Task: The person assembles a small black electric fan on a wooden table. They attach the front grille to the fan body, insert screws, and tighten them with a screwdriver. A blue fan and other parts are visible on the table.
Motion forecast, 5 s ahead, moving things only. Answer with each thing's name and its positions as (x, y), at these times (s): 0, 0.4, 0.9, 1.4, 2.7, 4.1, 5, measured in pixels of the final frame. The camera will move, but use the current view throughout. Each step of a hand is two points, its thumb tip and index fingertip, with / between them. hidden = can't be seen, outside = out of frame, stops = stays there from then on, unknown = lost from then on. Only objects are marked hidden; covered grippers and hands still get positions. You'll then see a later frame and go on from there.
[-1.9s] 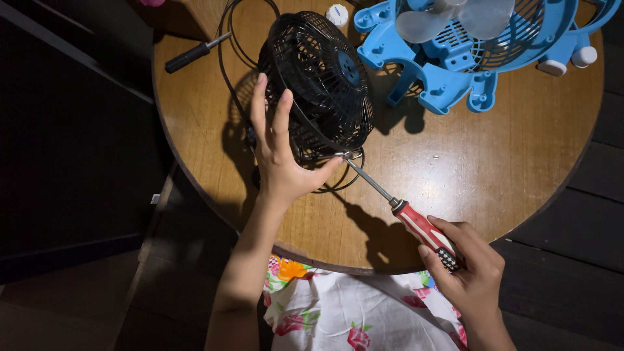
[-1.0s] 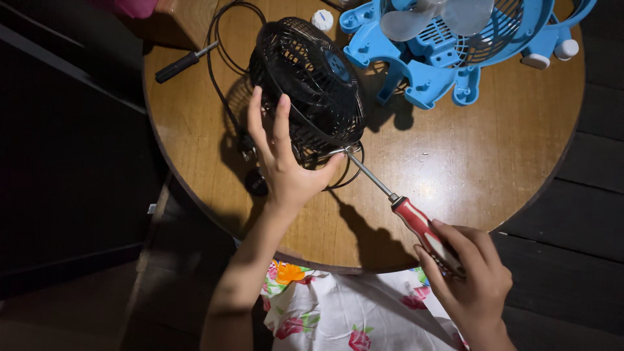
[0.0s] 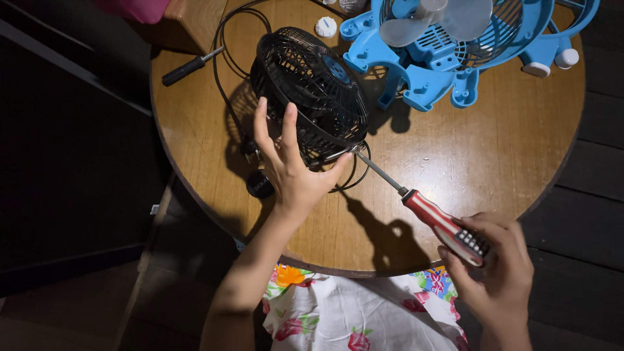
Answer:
screwdriver with stars-and-stripes handle: (420, 206) (419, 206) (422, 199) (421, 203) (420, 198) (428, 195) (430, 198)
right hand: (444, 249)/(466, 220) (443, 247)/(467, 220) (452, 235)/(472, 212) (445, 243)/(472, 216) (446, 235)/(473, 213) (462, 226)/(482, 199) (459, 229)/(480, 205)

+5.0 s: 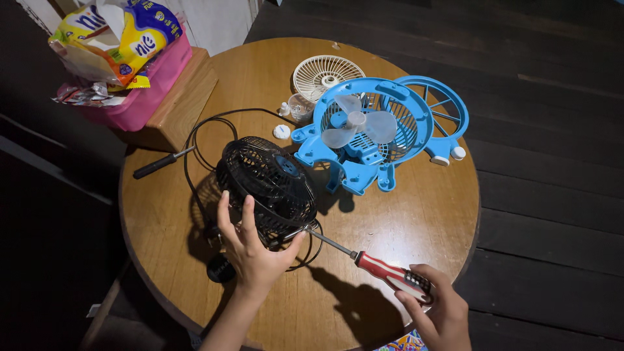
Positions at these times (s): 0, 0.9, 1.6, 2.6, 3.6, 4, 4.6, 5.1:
screwdriver with stars-and-stripes handle: (371, 265) (369, 269) (366, 263) (364, 267) (374, 263) (380, 255) (386, 249) (387, 245)
left hand: (301, 230)/(247, 196) (308, 231)/(247, 195) (303, 224)/(244, 194) (223, 160)/(218, 125) (250, 177)/(242, 144) (247, 178)/(238, 147) (255, 183)/(240, 149) (256, 184)/(241, 150)
right hand: (398, 291)/(410, 268) (394, 298)/(403, 276) (393, 295)/(401, 263) (388, 301)/(395, 272) (391, 282)/(394, 262) (403, 277)/(409, 257) (412, 270)/(418, 251) (415, 264)/(424, 243)

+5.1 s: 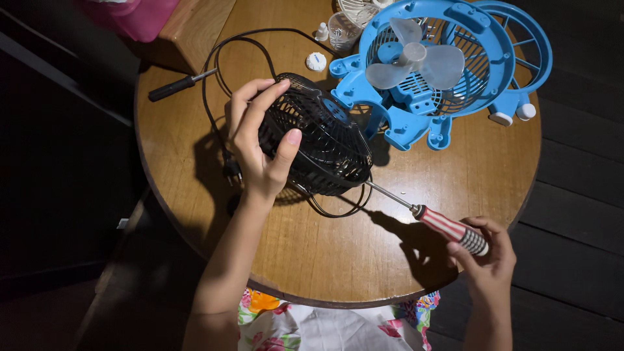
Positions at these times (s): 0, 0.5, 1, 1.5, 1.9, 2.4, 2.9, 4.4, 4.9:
small black electric fan: (312, 135) (308, 131) (299, 131) (300, 135) (296, 133) (296, 125) (291, 124) (296, 128) (308, 112)
screwdriver with stars-and-stripes handle: (426, 215) (419, 212) (421, 193) (420, 199) (415, 207) (410, 214) (414, 204) (420, 192) (420, 190)
left hand: (299, 133)/(283, 85) (294, 128)/(279, 84) (269, 109)/(262, 79) (320, 126)/(292, 87) (373, 186)/(352, 135) (355, 157)/(351, 141) (350, 155)/(350, 143) (312, 146)/(344, 124) (311, 139)/(355, 117)
right hand: (456, 241)/(471, 220) (440, 238)/(444, 221) (448, 218)/(456, 196) (462, 211)/(447, 206) (453, 223)/(440, 215) (427, 251)/(441, 226) (435, 237)/(447, 213) (448, 215)/(455, 193) (448, 215)/(456, 193)

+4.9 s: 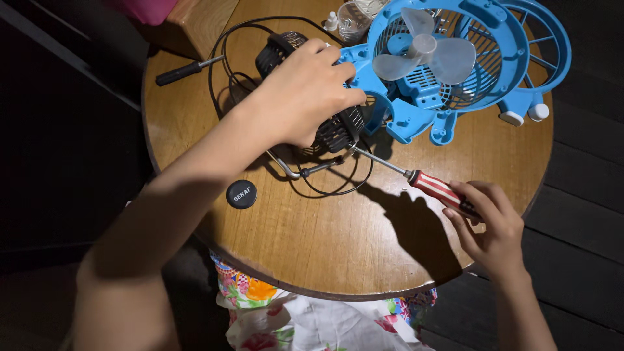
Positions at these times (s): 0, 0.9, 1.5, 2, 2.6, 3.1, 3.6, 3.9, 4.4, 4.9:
screwdriver with stars-and-stripes handle: (419, 179) (405, 196) (394, 202) (396, 204) (403, 202) (399, 206) (390, 214) (396, 212) (418, 192) (414, 195)
left hand: (312, 121)/(356, 100) (269, 128)/(256, 80) (265, 68)/(299, 42) (275, 51)/(300, 37) (286, 35)/(280, 54) (277, 46)/(292, 47) (250, 61)/(280, 48) (257, 59)/(275, 51) (263, 59)/(274, 55) (264, 66)/(277, 60)
right hand: (447, 206)/(456, 183) (433, 222)/(434, 202) (425, 228)/(426, 209) (416, 236)/(427, 213) (417, 236)/(433, 214) (423, 241)/(435, 217) (407, 248)/(421, 226) (423, 245)/(428, 223) (447, 229)/(455, 205) (457, 221)/(454, 205)

